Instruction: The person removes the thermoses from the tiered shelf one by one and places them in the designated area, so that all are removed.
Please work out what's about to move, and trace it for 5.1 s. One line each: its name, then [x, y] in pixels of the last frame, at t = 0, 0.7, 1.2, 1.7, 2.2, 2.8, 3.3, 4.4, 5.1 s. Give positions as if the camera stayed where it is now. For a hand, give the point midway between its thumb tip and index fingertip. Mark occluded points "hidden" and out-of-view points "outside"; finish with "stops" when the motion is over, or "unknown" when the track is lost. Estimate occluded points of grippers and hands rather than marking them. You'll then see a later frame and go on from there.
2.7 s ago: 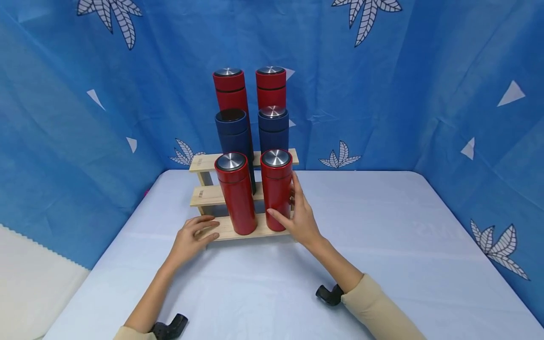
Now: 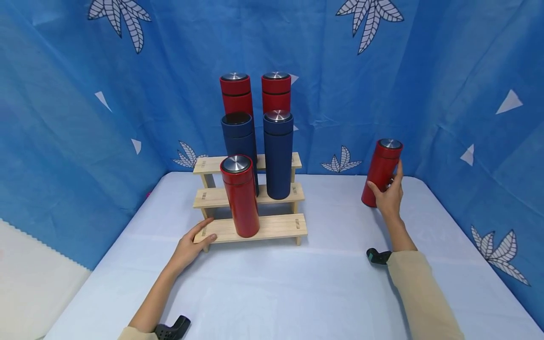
red thermos: [241, 196] [241, 196] [241, 196] [241, 196] [244, 197] [318, 184] [350, 165] [351, 171] [350, 171]
right hand: [387, 171] [391, 173] [333, 167] [252, 200] [249, 199] [324, 186] [355, 163] [356, 170] [285, 158]

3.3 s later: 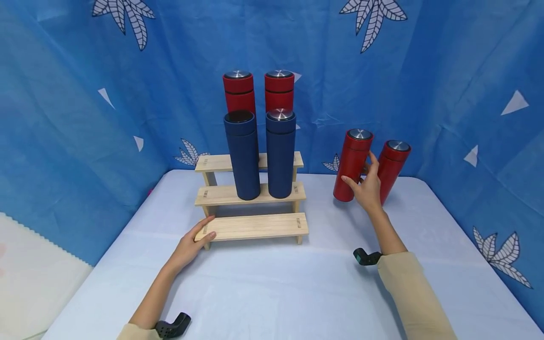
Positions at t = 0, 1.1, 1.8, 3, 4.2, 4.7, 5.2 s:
blue thermos with silver top: [280, 154] [280, 154] [281, 154] [344, 168] [394, 190] stops
right hand: [357, 163] [358, 170] [286, 156] [350, 177] [402, 196] [403, 198] [376, 189]

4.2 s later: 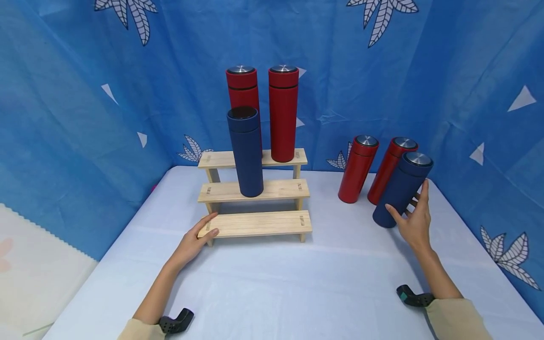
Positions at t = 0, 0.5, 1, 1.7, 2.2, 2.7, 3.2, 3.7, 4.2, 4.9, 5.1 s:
blue thermos with dark top: [246, 151] [246, 151] [246, 151] [246, 151] [246, 152] [262, 164] [320, 173] [365, 179] [365, 188] stops
right hand: [409, 195] [410, 197] [383, 188] [277, 150] [249, 149] [266, 164] [326, 176] [373, 179] [372, 187] stops

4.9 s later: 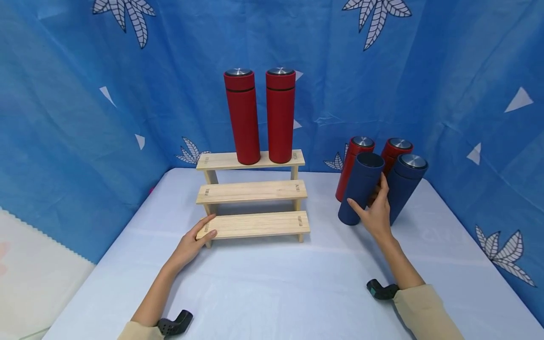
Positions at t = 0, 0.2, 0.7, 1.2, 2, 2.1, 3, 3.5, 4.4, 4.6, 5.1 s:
red thermos: [280, 116] [280, 116] [280, 116] [280, 116] [283, 119] [287, 122] [376, 200] [406, 217] [409, 215] stops
right hand: [367, 187] [367, 186] [360, 170] [304, 133] [288, 116] [291, 121] [385, 207] [416, 220] [425, 216] [438, 218] [343, 189]

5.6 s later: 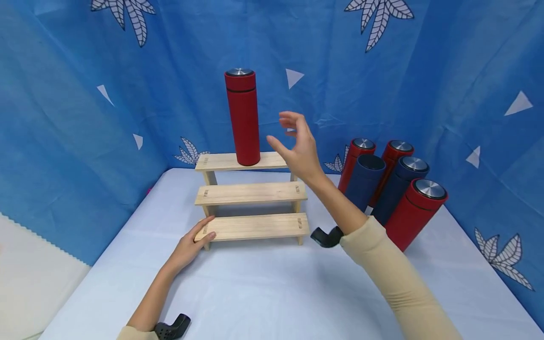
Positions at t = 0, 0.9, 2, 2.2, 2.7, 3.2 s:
red thermos: [243, 117] [244, 118] [345, 202] [360, 211] [367, 215] [371, 215]
right hand: [273, 125] [249, 113] [354, 204] [368, 216] [375, 220] [377, 222]

